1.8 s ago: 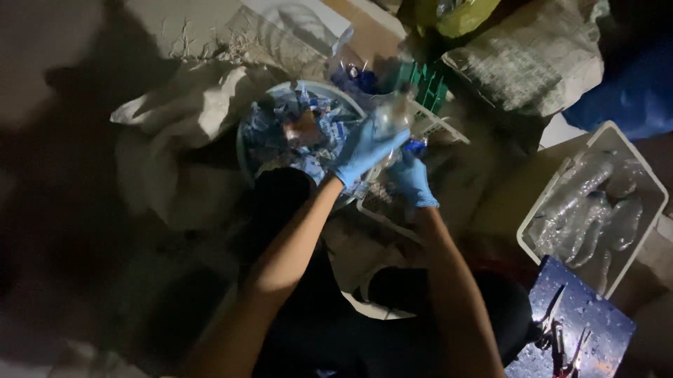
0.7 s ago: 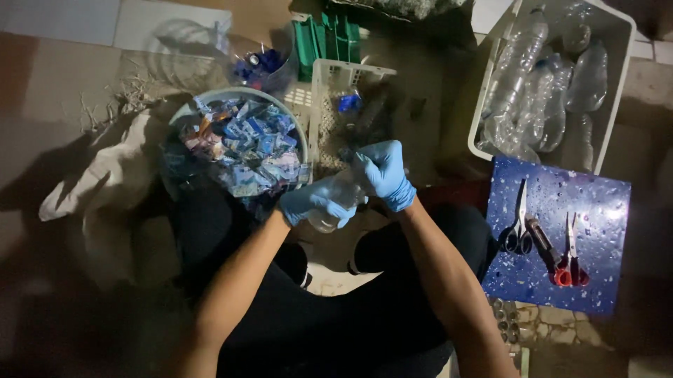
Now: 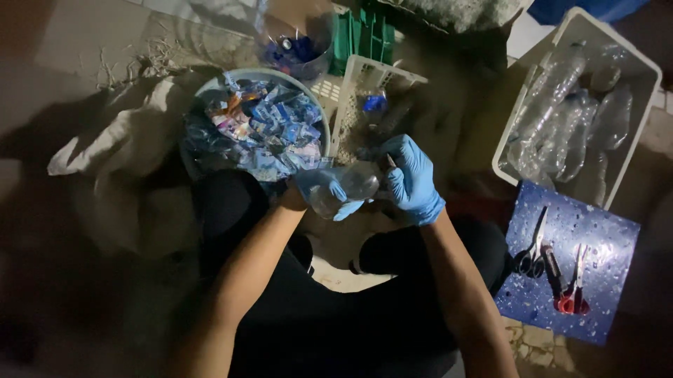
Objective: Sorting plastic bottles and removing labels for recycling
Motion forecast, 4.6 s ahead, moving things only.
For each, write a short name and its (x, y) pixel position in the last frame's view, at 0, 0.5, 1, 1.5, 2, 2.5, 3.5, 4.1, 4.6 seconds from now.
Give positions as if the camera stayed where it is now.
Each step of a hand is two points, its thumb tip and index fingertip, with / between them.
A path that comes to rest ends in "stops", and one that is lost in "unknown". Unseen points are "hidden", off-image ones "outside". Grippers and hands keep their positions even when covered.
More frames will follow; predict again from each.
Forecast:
small clear plastic bottle: (345, 189) (346, 184) (351, 179) (361, 169) (359, 149) (345, 116) (603, 74) hidden hidden
left hand: (341, 180)/(354, 196) (317, 192)/(327, 206) (345, 169)/(352, 182) (363, 169)/(365, 180) (380, 164)/(363, 143) (355, 133)/(347, 130) (364, 134)/(372, 138) (352, 155)/(358, 160) (357, 165)/(352, 169)
right hand: (397, 174)/(380, 156) (395, 165)/(379, 152) (385, 151)/(385, 147) (415, 129)/(415, 121) (355, 55)/(359, 52) (366, 47)/(372, 46) (570, 89)/(551, 115) (596, 96)/(577, 99) (516, 85)/(525, 69)

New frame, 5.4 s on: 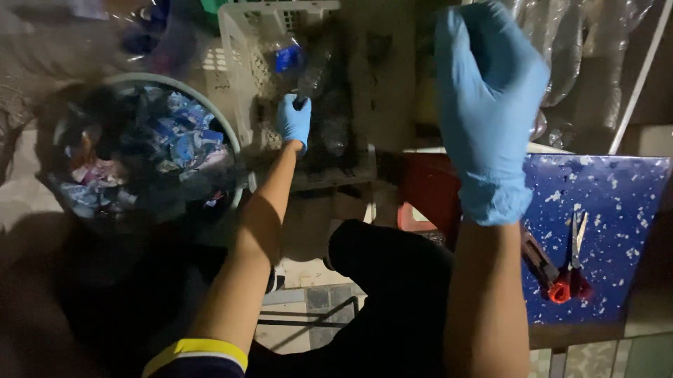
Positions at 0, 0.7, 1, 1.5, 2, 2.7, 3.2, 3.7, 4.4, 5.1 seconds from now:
tall clear plastic bottle: (313, 76) hidden hidden outside outside outside hidden outside outside outside
blue bottle cap: hidden (281, 97) (259, 80) (283, 84) (303, 89) (322, 85) hidden hidden hidden (313, 96)
left hand: (307, 99)/(300, 100) (268, 129)/(245, 123) (263, 164)/(231, 122) (287, 156)/(265, 120) (260, 139)/(257, 122) (280, 146)/(281, 125) (297, 201)/(309, 167) (316, 164)/(296, 124) (326, 175)/(314, 150) (306, 175)/(304, 144)
right hand: (447, 21)/(438, 9) (290, 164)/(285, 92) (246, 157)/(272, 92) (275, 102)/(311, 99) (287, 92)/(322, 114) (316, 74)/(342, 107) (306, 87)/(337, 120) (317, 79)/(341, 103) (316, 79)/(337, 104) (297, 95)/(323, 112)

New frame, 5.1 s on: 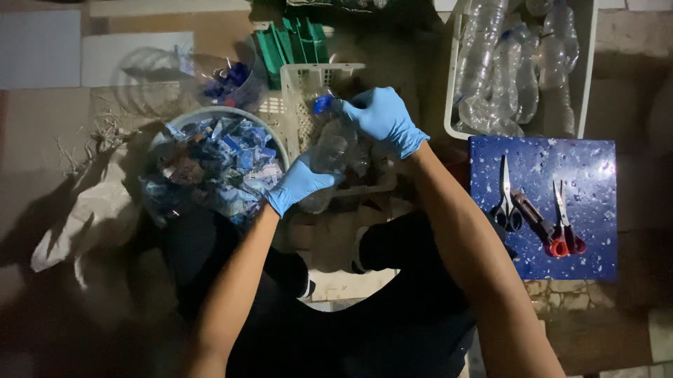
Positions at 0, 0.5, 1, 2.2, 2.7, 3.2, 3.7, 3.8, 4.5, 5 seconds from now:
tall clear plastic bottle: (329, 163) (329, 151) (325, 157) (335, 166) (329, 172) (314, 140) (287, 136) (275, 124) (269, 104) (413, 32)
left hand: (337, 176)/(335, 155) (336, 168)/(330, 149) (331, 170)/(331, 155) (340, 183)/(335, 167) (336, 169)/(326, 164) (321, 146)/(313, 138) (308, 121)/(286, 126) (297, 124)/(287, 128) (290, 130)/(284, 124) (295, 140)/(300, 127)
right hand: (339, 104)/(354, 118) (335, 104)/(344, 98) (336, 93)/(342, 86) (225, 88)/(232, 80) (207, 42)/(221, 32) (243, 52)/(247, 45) (305, 163)/(319, 143) (294, 172)/(309, 147) (295, 156)/(308, 131) (419, 39)/(421, 39)

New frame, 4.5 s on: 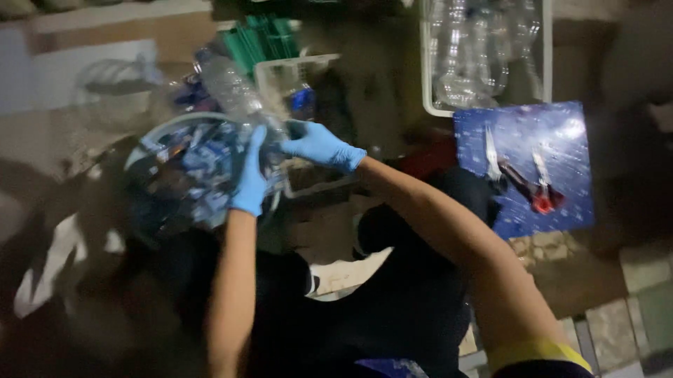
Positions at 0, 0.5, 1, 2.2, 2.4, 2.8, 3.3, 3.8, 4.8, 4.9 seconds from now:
tall clear plastic bottle: (240, 100) (370, 12) (493, 27) (493, 75) stops
left hand: (265, 123)/(258, 119) (271, 133)/(275, 119) (294, 135)/(297, 122) (299, 166)/(305, 159) (307, 186)/(308, 185) (300, 178)/(290, 181) (299, 169)/(291, 164) (300, 173)/(288, 172) (312, 142)/(310, 121) (315, 139)/(316, 115)
right hand: (273, 149)/(283, 123) (381, 18)/(382, 18) (523, 16)/(513, 11) (475, 15)/(456, 18) (436, 19)/(420, 26) (392, 26)/(386, 37) (377, 23)/(370, 23) (377, 23)/(371, 32) (351, 85)/(358, 85) (341, 97)/(353, 93)

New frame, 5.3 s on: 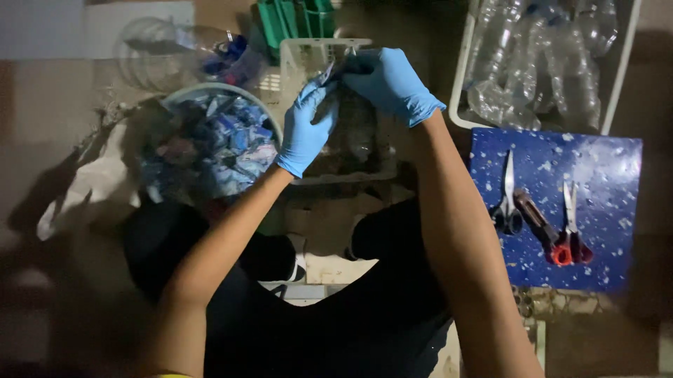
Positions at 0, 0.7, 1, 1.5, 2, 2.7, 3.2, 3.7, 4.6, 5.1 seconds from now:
crumpled label scrap: (330, 73) (201, 126) hidden hidden hidden hidden hidden hidden hidden hidden
crumpled clear plastic bottle: (360, 136) (360, 136) (360, 136) (360, 136) (360, 136) (360, 136) (353, 138) (382, 104) hidden hidden
left hand: (331, 107)/(330, 84) (214, 122)/(205, 112) (196, 134)/(201, 127) (239, 113)/(237, 102) (322, 107)/(322, 107) (346, 144)/(336, 147) (341, 146)/(341, 146) (362, 115)/(364, 114) (457, 33)/(463, 27) (409, 46)/(412, 46)
right hand: (350, 80)/(339, 66) (298, 96)/(302, 90) (301, 100)/(303, 92) (331, 65)/(344, 70) (363, 60)/(370, 70) (364, 68)/(366, 68) (377, 65)/(381, 73) (386, 62)/(390, 76) outside (517, 7)/outside

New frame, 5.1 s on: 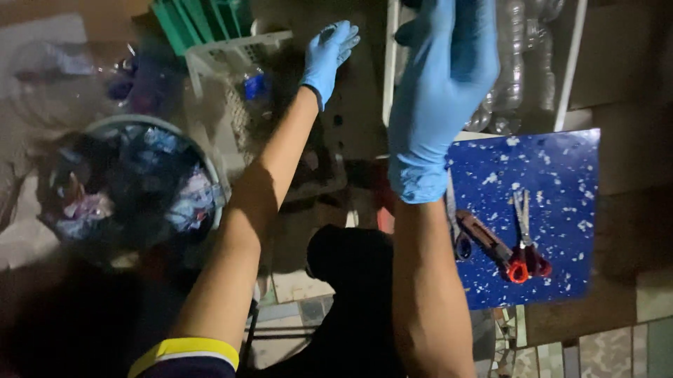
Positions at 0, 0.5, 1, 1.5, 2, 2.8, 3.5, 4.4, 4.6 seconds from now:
clear bottle with blue label: (254, 86) (254, 86) (246, 84) (241, 74) (271, 75) (157, 71) (89, 117) (228, 109) (236, 111)
utility knife: (485, 239) (485, 239) (485, 239) (485, 239) (485, 239) (485, 239) (485, 239) (509, 213) (505, 210)
left hand: (342, 26)/(348, 24) (278, 105)/(278, 103) (269, 105)/(246, 96) (263, 106)/(250, 86) (239, 58)/(252, 57) (129, 50)/outside (124, 9)/outside (177, 7)/outside (198, 7)/outside
right hand: (436, 4)/outside (419, 4)/outside (370, 7)/outside (358, 13)/outside (316, 51)/(326, 8) (268, 54)/(283, 27) (272, 39)/(275, 63) (490, 214)/(497, 208) (479, 213)/(496, 186)

